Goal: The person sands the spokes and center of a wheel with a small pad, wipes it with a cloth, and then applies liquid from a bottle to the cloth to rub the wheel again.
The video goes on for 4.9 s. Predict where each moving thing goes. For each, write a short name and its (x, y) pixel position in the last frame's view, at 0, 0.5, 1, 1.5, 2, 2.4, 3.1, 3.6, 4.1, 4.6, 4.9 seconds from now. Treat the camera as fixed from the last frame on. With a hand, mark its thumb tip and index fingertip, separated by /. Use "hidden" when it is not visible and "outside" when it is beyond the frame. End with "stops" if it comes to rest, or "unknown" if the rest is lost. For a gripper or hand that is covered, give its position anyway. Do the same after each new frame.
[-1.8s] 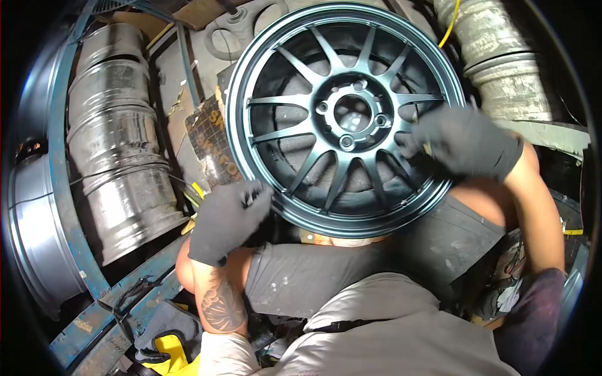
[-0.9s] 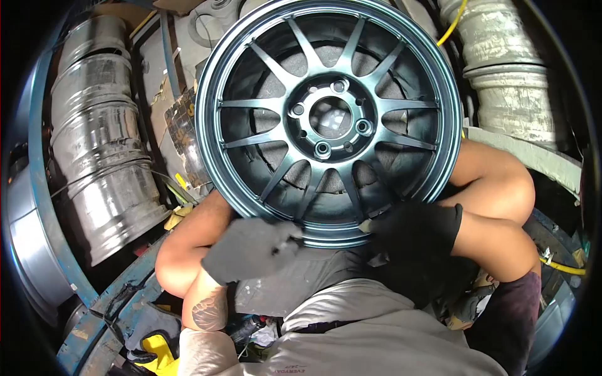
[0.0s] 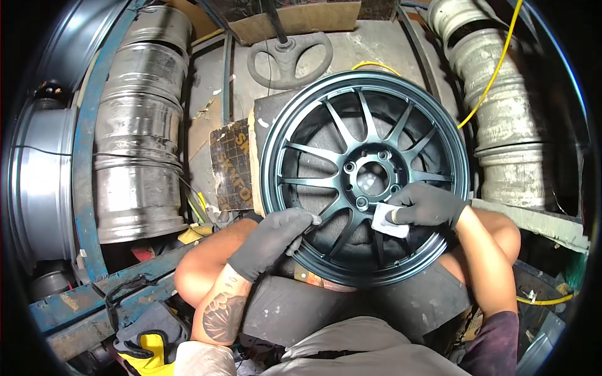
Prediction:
dark teal alloy wheel: (371, 179) (367, 166) (353, 154) stops
small white sanding pad: (388, 221) (376, 192) (375, 183) (360, 205) (331, 225) (342, 225) hidden hidden hidden hidden hidden
left hand: (307, 217)/(318, 225) (277, 174)/(293, 183) (278, 163)/(278, 164) (292, 174)/(318, 175) (318, 196)/(342, 192) (341, 213)/(348, 204) (309, 204)/(299, 192) (209, 355)/(220, 351) (246, 313)/(245, 308) (234, 306)/(236, 303) (239, 311)/(241, 308)
right hand: (392, 219)/(391, 220) (381, 191)/(380, 193) (377, 183)/(382, 182) (367, 201)/(363, 190) (337, 225)/(352, 226) (355, 230)/(364, 227) (393, 218)/(394, 200) (382, 218)/(367, 182) (383, 243)/(366, 221) (389, 219)/(365, 192) (538, 154)/(549, 117)

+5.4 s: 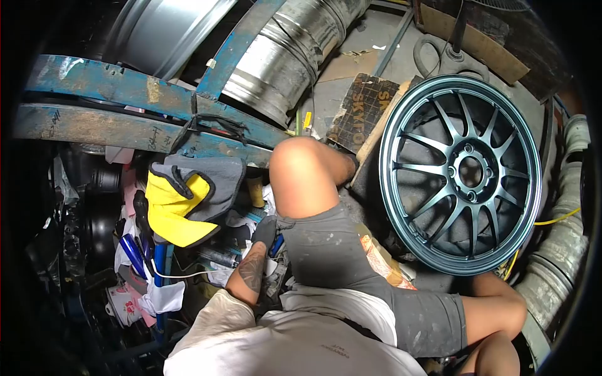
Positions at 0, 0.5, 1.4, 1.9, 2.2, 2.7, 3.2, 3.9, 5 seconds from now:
crumpled white rag: (269, 197) (269, 197) (268, 195) (267, 217) (267, 231) (268, 231) (253, 227) (253, 227) hidden
left hand: (275, 221)/(276, 220) (271, 222)/(271, 226) (270, 204)/(270, 199) (253, 203)/(252, 203) (278, 228)/(278, 221) (266, 241)/(263, 229) (249, 233)/(248, 226) (225, 236)/(223, 234) (412, 311)/(423, 316)
right hand: (527, 264)/(541, 240) (517, 259)/(530, 233) (517, 252)/(531, 225) unknown

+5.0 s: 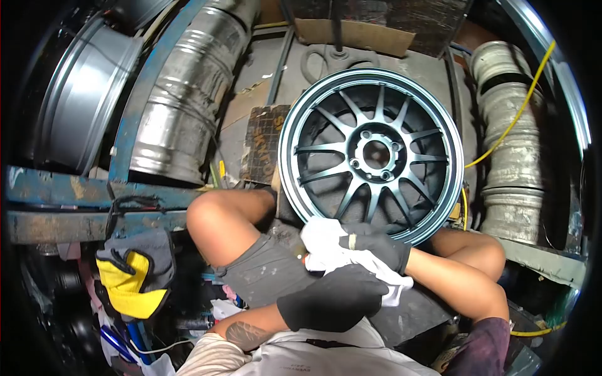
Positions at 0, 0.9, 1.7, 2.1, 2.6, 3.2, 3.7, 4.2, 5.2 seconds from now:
white wiping cloth: (337, 252) (234, 317) (340, 217) (390, 190) (375, 195) (380, 185) (383, 209) (377, 171) (354, 167)
left hand: (365, 301)/(379, 301) (216, 310)/(215, 302) (327, 172)/(341, 164) (391, 182)/(399, 166) (358, 185)/(365, 195) (355, 202)/(354, 190) (363, 214)/(360, 221) (338, 157)/(337, 164) (328, 134)/(336, 138)
right hand: (343, 238)/(323, 240) (358, 280)/(348, 260) (359, 234)/(342, 210) (415, 178)/(404, 158) (396, 177)/(385, 164) (408, 164)/(399, 148) (401, 172)/(391, 161) (419, 151)/(411, 136) (403, 139)/(395, 129)

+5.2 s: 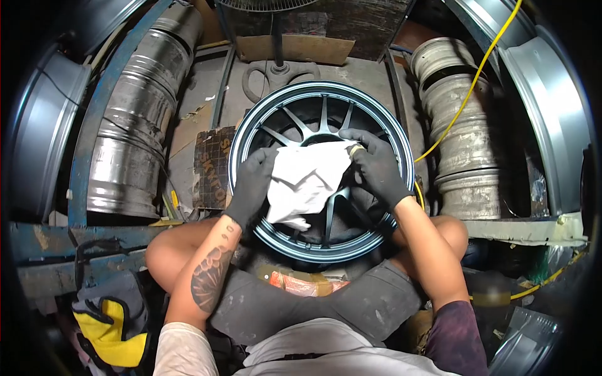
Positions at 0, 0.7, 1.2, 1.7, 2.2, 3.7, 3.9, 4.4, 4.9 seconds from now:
white wiping cloth: (305, 181) (308, 214) (302, 184) (305, 173) (296, 173) (303, 171) (306, 172) (301, 169) (296, 187)
left hand: (276, 153)/(284, 156) (274, 210)/(280, 209) (265, 142)/(276, 148) (284, 160)/(294, 132) (279, 165)/(284, 131) (263, 177)/(257, 179) (273, 174)/(263, 173) (258, 153)/(257, 151) (242, 132)/(250, 136)
right hand: (350, 147)/(341, 138) (361, 177)/(351, 168) (351, 149)/(340, 145) (357, 144)/(348, 138) (344, 140)/(341, 135) (343, 158)/(339, 161) (347, 153)/(341, 159) (350, 146)/(342, 148) (345, 140)/(333, 141)

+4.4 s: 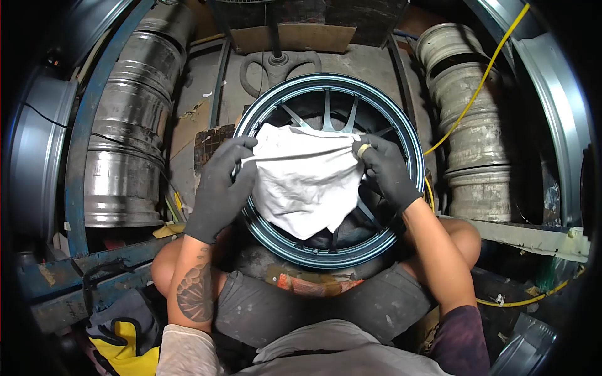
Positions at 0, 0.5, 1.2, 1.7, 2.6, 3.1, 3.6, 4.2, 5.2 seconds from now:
white wiping cloth: (304, 179) (299, 199) (294, 223) (334, 196) (412, 170) (331, 199) (335, 204) (361, 178) (367, 191)
left hand: (255, 166)/(254, 162) (236, 143)/(246, 145) (304, 177)/(305, 172) (328, 199)/(324, 183) (293, 145)/(294, 141) (176, 210)/(186, 206) (204, 209)/(212, 205) (236, 329)/(235, 329) (207, 362)/(209, 366)
right hand: (357, 149)/(347, 151) (351, 144)/(338, 145) (297, 223)/(285, 215) (355, 154)/(325, 159) (406, 181)/(401, 164) (355, 213)/(336, 194) (352, 217)/(331, 197) (366, 194)/(359, 178) (365, 206)/(360, 194)

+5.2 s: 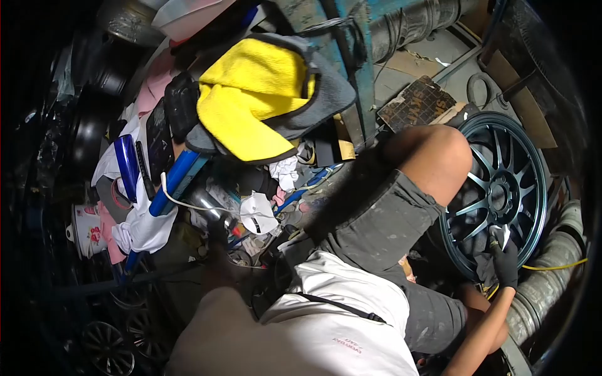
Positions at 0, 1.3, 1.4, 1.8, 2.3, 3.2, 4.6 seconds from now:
white wiping cloth: (501, 236) (529, 238) (533, 223) (537, 210) (532, 224) (515, 217) (495, 209)
clear bottle with red nozzle: (211, 206) (556, 146) (547, 142) (540, 135) (549, 101) (521, 129) (526, 113)
left hand: (223, 211)/(218, 214) (563, 151)/(560, 156) (552, 136)/(553, 148) (544, 114)/(550, 136) (557, 122)/(550, 113) (526, 108)/(523, 117) (527, 140)/(526, 101)
right hand: (494, 243)/(495, 234) (538, 213)/(532, 227) (535, 202)/(528, 222) (533, 204)/(531, 214) (544, 222)/(535, 208) (529, 214)/(521, 205) (513, 205)/(499, 193)

